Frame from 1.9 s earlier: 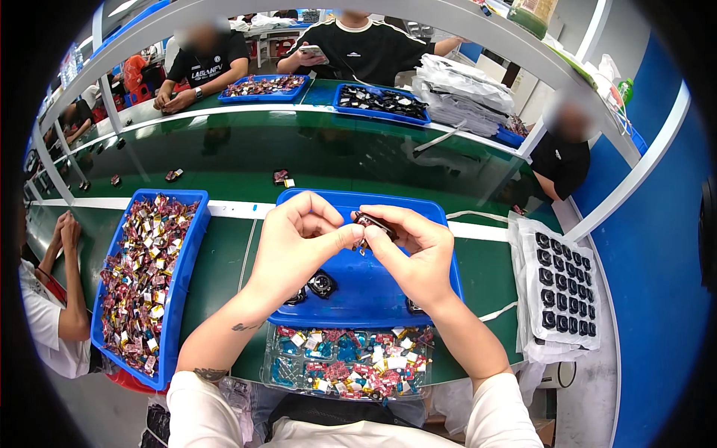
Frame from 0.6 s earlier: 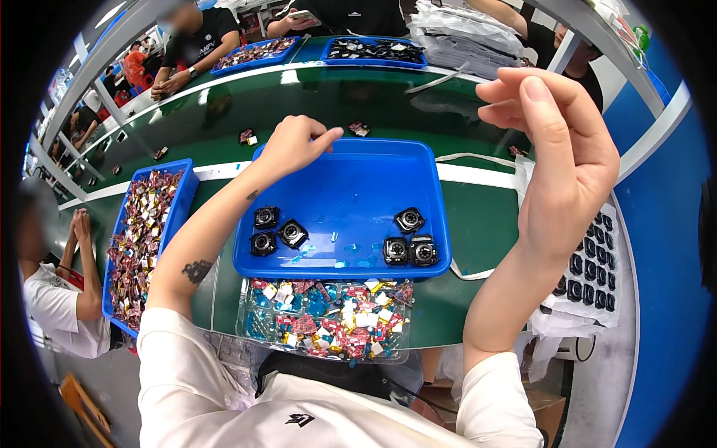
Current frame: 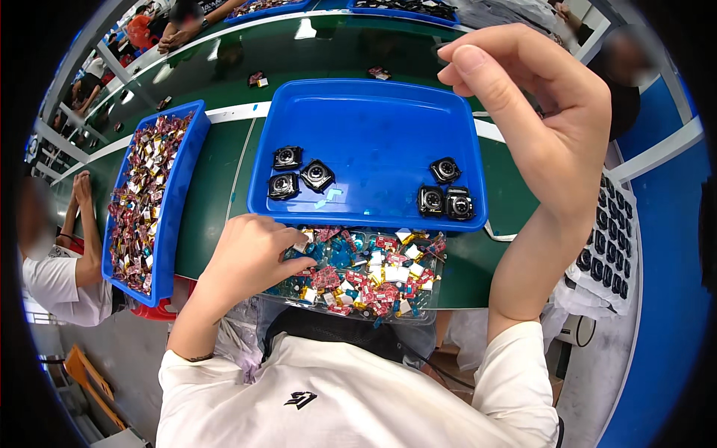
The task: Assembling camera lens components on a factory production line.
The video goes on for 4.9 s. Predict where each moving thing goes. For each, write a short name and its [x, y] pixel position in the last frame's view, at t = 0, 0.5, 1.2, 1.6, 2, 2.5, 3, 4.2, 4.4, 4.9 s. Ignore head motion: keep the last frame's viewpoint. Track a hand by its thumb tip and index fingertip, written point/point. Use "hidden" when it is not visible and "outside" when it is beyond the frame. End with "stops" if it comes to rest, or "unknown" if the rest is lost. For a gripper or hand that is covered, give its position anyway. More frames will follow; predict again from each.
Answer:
red circuit board with wired battery: [305, 239] [364, 189] [368, 129] [366, 77] [361, 105] [369, 94] [341, 106] [308, 103] [308, 107] [258, 73]
left hand: [303, 256]/[300, 244] [325, 184]/[323, 177] [327, 114]/[332, 119] [344, 102]/[326, 72] [337, 115]/[340, 105] [336, 108]/[335, 105] [349, 112]/[312, 88] [344, 105]/[343, 111] [340, 104]/[341, 108] [294, 67]/[294, 72]
right hand: [468, 52]/[456, 50] [395, 197]/[377, 155] [382, 122]/[378, 115] [385, 70]/[397, 74] [375, 96]/[380, 92] [391, 76]/[392, 84] [361, 94]/[366, 99] [371, 95]/[381, 82] [368, 91]/[380, 80] [334, 206]/[312, 179]

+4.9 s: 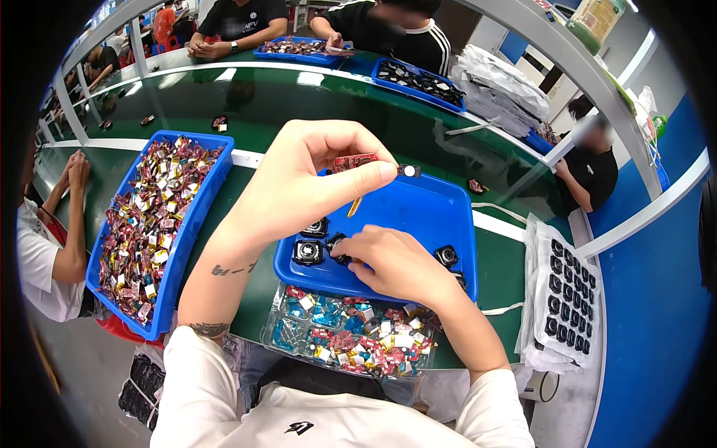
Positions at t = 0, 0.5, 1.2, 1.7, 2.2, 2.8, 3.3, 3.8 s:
red circuit board with wired battery: [353, 164] [353, 173] [355, 175] [359, 196] [363, 199] [378, 195] [363, 190] [361, 179]
black camera lens housing: [338, 248] [346, 245] [404, 192] [397, 201] [395, 205] [409, 201] [399, 198] [404, 176]
left hand: [390, 174]/[384, 175] [388, 183]/[383, 182] [386, 181]/[380, 183] [385, 202]/[381, 197] [384, 203]/[377, 197] [398, 198]/[390, 194] [386, 193]/[381, 195] [387, 175]/[385, 176]
right hand: [357, 279]/[339, 252] [354, 256]/[344, 231] [394, 199]/[392, 186] [385, 207]/[390, 191] [386, 213]/[402, 196] [411, 204]/[409, 197] [423, 189]/[427, 187] [406, 193]/[410, 167]

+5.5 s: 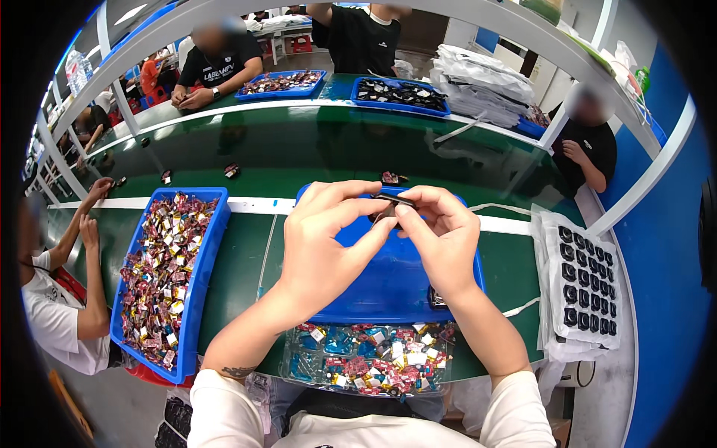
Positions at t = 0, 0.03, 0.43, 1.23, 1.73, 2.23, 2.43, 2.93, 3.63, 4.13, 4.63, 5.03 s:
red circuit board with wired battery: [381, 214] [382, 215] [392, 209] [397, 213] [390, 214] [365, 202] [465, 177] [425, 204] stops
black camera lens housing: [393, 205] [396, 206] [402, 210] [403, 215] [392, 215] [365, 205] [466, 178] [426, 205] stops
red circuit board with wired battery: hidden hidden hidden hidden hidden hidden hidden hidden hidden [393, 233] [387, 220] [403, 222]
left hand: [380, 218]/[378, 205] [382, 220]/[380, 206] [380, 222]/[378, 208] [378, 213]/[374, 205] [332, 173]/[331, 175] [300, 168]/[304, 169] [285, 163]/[290, 160] [304, 153]/[299, 168] [361, 216]/[348, 225] [361, 230]/[368, 212] [374, 241]/[379, 216] [362, 237]/[361, 222]
right hand: [400, 210]/[401, 196] [403, 208]/[404, 195] [406, 202]/[400, 188] [395, 220]/[393, 197] [414, 202]/[414, 191] [455, 168]/[452, 162] [480, 167]/[481, 167] [466, 181]/[469, 178] [367, 331]/[361, 325] [399, 241]/[398, 223] [392, 228]/[386, 191] [402, 232]/[397, 215]

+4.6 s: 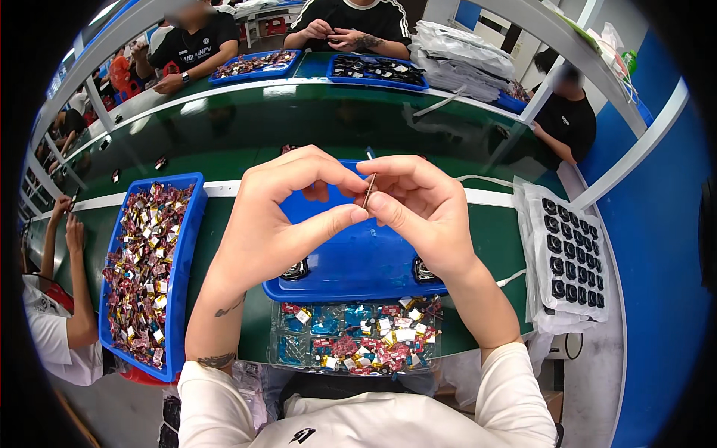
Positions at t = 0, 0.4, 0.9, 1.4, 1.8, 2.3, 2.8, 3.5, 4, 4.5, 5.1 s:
red circuit board with wired battery: [369, 192] [386, 193] [376, 193] [350, 188] [332, 192] [327, 193] [324, 188] [324, 189] [292, 176] [293, 174] [316, 189]
black camera lens housing: [297, 242] [297, 242] [297, 242] [297, 242] [297, 242] [297, 242] [297, 242] [297, 242] [294, 245] [342, 218] [359, 188]
left hand: [356, 215]/[360, 187] [343, 211]/[341, 195] [348, 200]/[337, 200] [347, 191]/[335, 191] [353, 188]/[346, 176] [358, 204]/[355, 197] [358, 192]/[354, 194] [361, 194]/[357, 198] [334, 172]/[333, 175] [331, 170]/[331, 175] [337, 182]/[337, 183]
right hand: [374, 199]/[366, 161] [385, 204]/[379, 185] [377, 202]/[381, 191] [386, 204]/[383, 180] [386, 200]/[386, 184] [392, 193]/[388, 181] [395, 184]/[391, 171] [371, 206]/[380, 206] [326, 240]/[304, 224] [340, 205]/[326, 208] [355, 193]/[346, 165]

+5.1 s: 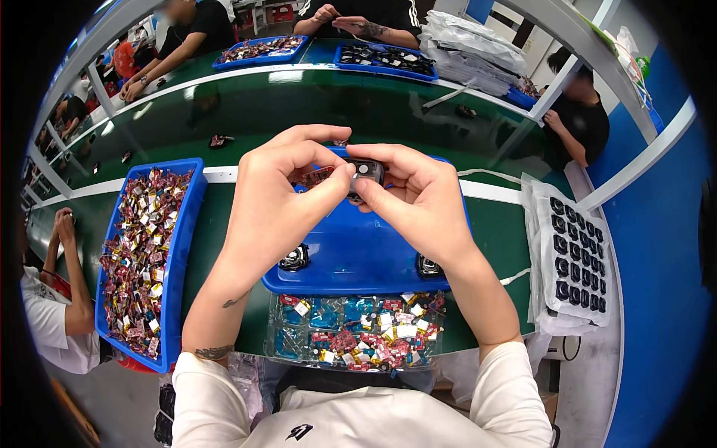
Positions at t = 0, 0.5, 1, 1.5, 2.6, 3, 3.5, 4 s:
red circuit board with wired battery: [319, 176] [321, 177] [322, 182] [365, 165] [381, 167] [405, 129] [407, 142] [368, 135]
black camera lens housing: [365, 177] [364, 181] [362, 186] [384, 167] [396, 170] [407, 130] [409, 144] [367, 136]
left hand: [341, 170]/[341, 171] [343, 172]/[343, 173] [349, 173]/[349, 170] [354, 176]/[348, 170] [359, 173]/[340, 166] [275, 111]/[274, 159] [245, 94]/[256, 154] [296, 98]/[294, 165]
right hand: [360, 181]/[351, 152] [359, 182]/[349, 153] [367, 176]/[356, 154] [386, 155]/[378, 139] [376, 177]/[374, 154] [416, 122]/[418, 116] [412, 140]/[417, 137] [312, 318]/[305, 310]

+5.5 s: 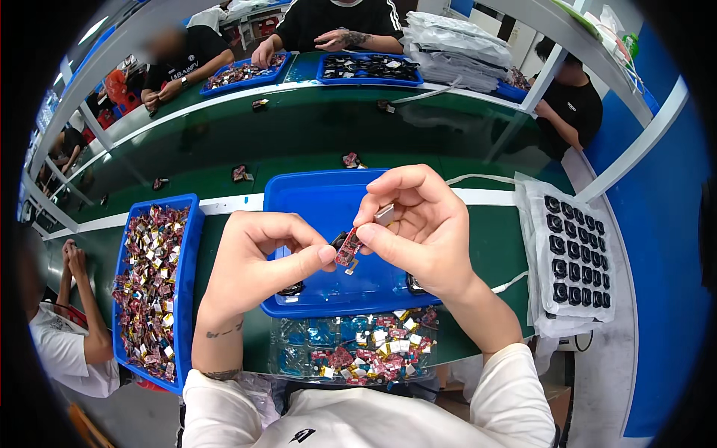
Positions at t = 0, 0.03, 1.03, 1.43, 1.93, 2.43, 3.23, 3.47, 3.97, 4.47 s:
red circuit board with wired battery: [348, 248] [348, 248] [338, 241] [317, 230] [313, 234] [311, 227] [249, 220] [248, 218] [273, 209] [289, 209]
black camera lens housing: [291, 288] [291, 288] [291, 288] [291, 288] [291, 288] [291, 288] [283, 284] [301, 262] [316, 204] [315, 209]
left hand: [330, 252]/[328, 254] [329, 252]/[328, 254] [336, 248]/[329, 241] [344, 238]/[340, 227] [339, 232]/[338, 221] [336, 228]/[336, 225] [280, 228]/[280, 225] [278, 225]/[277, 224] [294, 205]/[291, 202] [305, 210]/[303, 206]
right hand: [365, 235]/[369, 188] [364, 234]/[369, 190] [362, 222]/[361, 213] [364, 218]/[365, 213] [367, 212]/[366, 212] [365, 220]/[360, 225] [298, 282]/[283, 262] [316, 267]/[304, 253] [327, 197]/[318, 177] [326, 206]/[315, 181]

